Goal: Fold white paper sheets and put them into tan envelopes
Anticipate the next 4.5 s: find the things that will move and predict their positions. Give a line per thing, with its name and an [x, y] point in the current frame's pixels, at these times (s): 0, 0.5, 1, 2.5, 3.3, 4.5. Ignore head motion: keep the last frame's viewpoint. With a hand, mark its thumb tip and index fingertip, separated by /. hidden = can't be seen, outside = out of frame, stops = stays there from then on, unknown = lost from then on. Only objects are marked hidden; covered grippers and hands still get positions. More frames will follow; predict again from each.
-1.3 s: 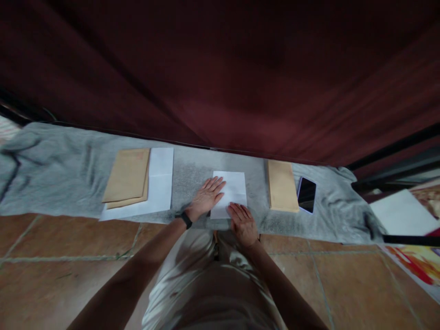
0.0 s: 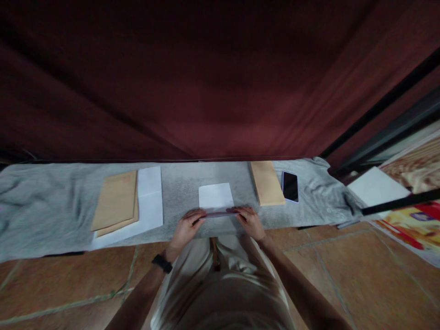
left hand: [204, 219]/[207, 215] [201, 210]/[202, 209] [200, 199]/[201, 199] [218, 206]/[219, 193] [208, 202]/[205, 190] [219, 209]/[221, 194]
right hand: [236, 214]/[231, 212] [235, 204]/[233, 206] [234, 195]/[233, 197] [223, 196]/[221, 191] [222, 200]/[226, 188] [224, 203]/[219, 193]

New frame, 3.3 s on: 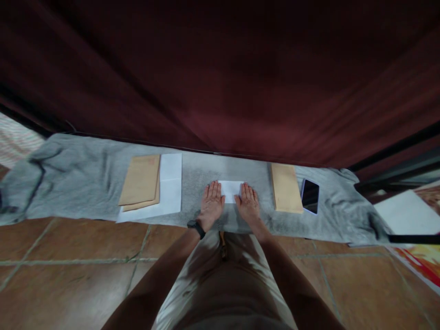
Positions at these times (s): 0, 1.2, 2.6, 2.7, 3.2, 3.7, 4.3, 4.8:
white paper sheet: [230, 192] [232, 191] [231, 185] [240, 177] [240, 198] stops
left hand: [225, 197]/[222, 185] [234, 205]/[237, 191] [223, 181]/[220, 176] [220, 178]/[218, 174] [222, 193]/[223, 178] [235, 198]/[236, 186] [233, 204]/[232, 190] [233, 205]/[232, 190]
right hand: [237, 197]/[242, 186] [239, 201]/[235, 190] [239, 196]/[237, 188] [244, 187]/[239, 186] [240, 207]/[234, 213] [240, 205]/[240, 193] [238, 199]/[233, 189] [237, 201]/[236, 190]

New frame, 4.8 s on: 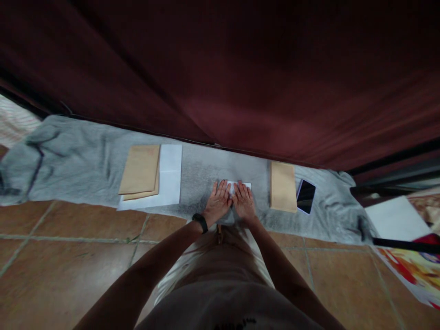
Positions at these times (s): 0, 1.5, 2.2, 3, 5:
right hand: [234, 196]/[234, 185] [248, 195]/[251, 192] [254, 196]/[255, 195] [239, 194]/[245, 184] [241, 195]/[245, 185]

